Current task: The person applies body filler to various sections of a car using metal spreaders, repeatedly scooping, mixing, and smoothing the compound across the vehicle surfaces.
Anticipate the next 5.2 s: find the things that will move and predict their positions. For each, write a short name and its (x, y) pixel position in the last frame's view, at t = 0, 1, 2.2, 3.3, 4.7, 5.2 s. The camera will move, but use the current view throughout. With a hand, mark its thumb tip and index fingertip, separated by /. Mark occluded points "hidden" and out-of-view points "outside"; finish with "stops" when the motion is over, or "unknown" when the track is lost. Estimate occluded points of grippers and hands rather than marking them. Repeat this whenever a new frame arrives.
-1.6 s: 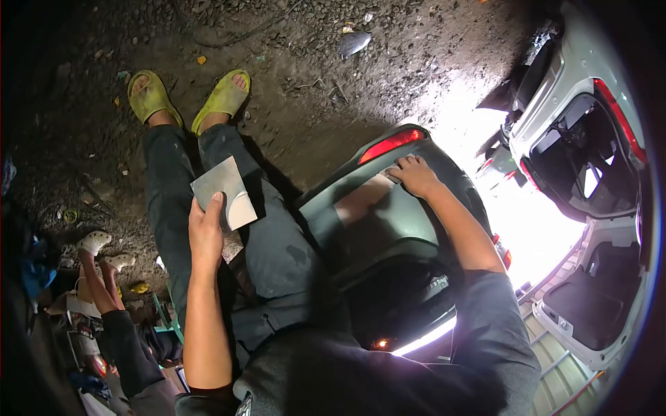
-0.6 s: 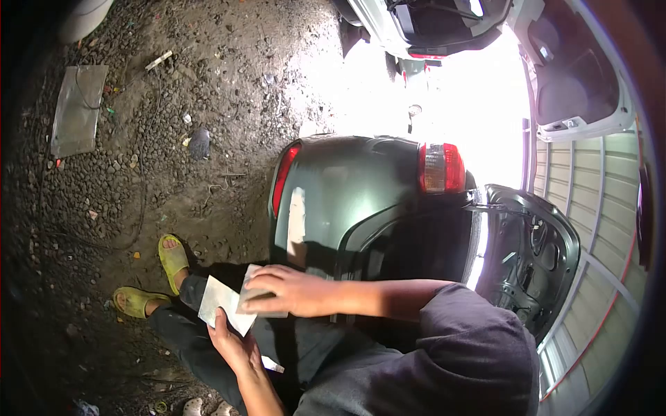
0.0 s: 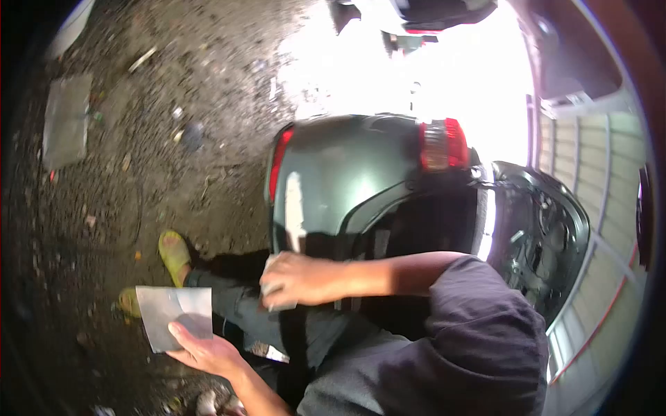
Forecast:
square metal spreader with filler smear: (175, 316) (201, 322) stops
rectangular metal spreader: (277, 283) (285, 196) (298, 189) (295, 213) (294, 231) (296, 238)
left hand: (169, 325)/(163, 323) (192, 326)/(190, 321) stops
right hand: (286, 303)/(271, 298) (291, 191)/(284, 195) (307, 189)/(299, 190) (302, 207)/(295, 213) (296, 227)/(291, 231) (308, 235)/(295, 241)

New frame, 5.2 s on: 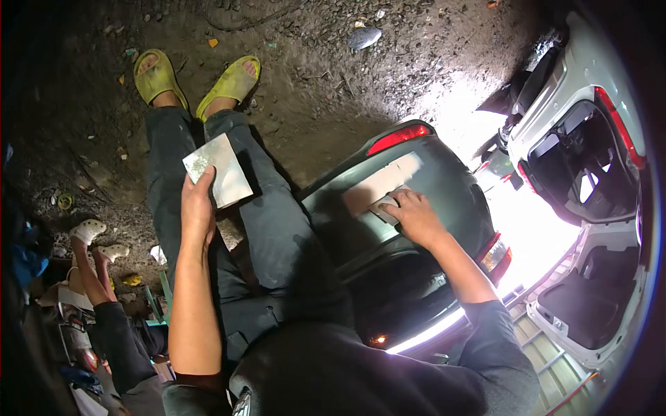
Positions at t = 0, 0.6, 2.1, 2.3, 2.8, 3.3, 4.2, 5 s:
square metal spreader with filler smear: (219, 171) outside (566, 265) (535, 253) (495, 124) (498, 127) (519, 212) (546, 361)
rectangular metal spreader: (388, 207) outside (492, 254) (464, 220) (363, 215) (368, 215) (557, 249) (565, 353)
left hand: (210, 166)/(211, 157) outside (568, 269)/(564, 259) (535, 259)/(528, 247) (504, 130)/(490, 122) (492, 133)/(491, 123) (511, 225)/(510, 207) (546, 358)/(542, 358)
right hand: (400, 216)/(384, 208) outside (502, 256)/(486, 250) (479, 226)/(458, 210) (372, 209)/(357, 219) (376, 208)/(365, 221) (560, 237)/(550, 261) (574, 329)/(563, 347)

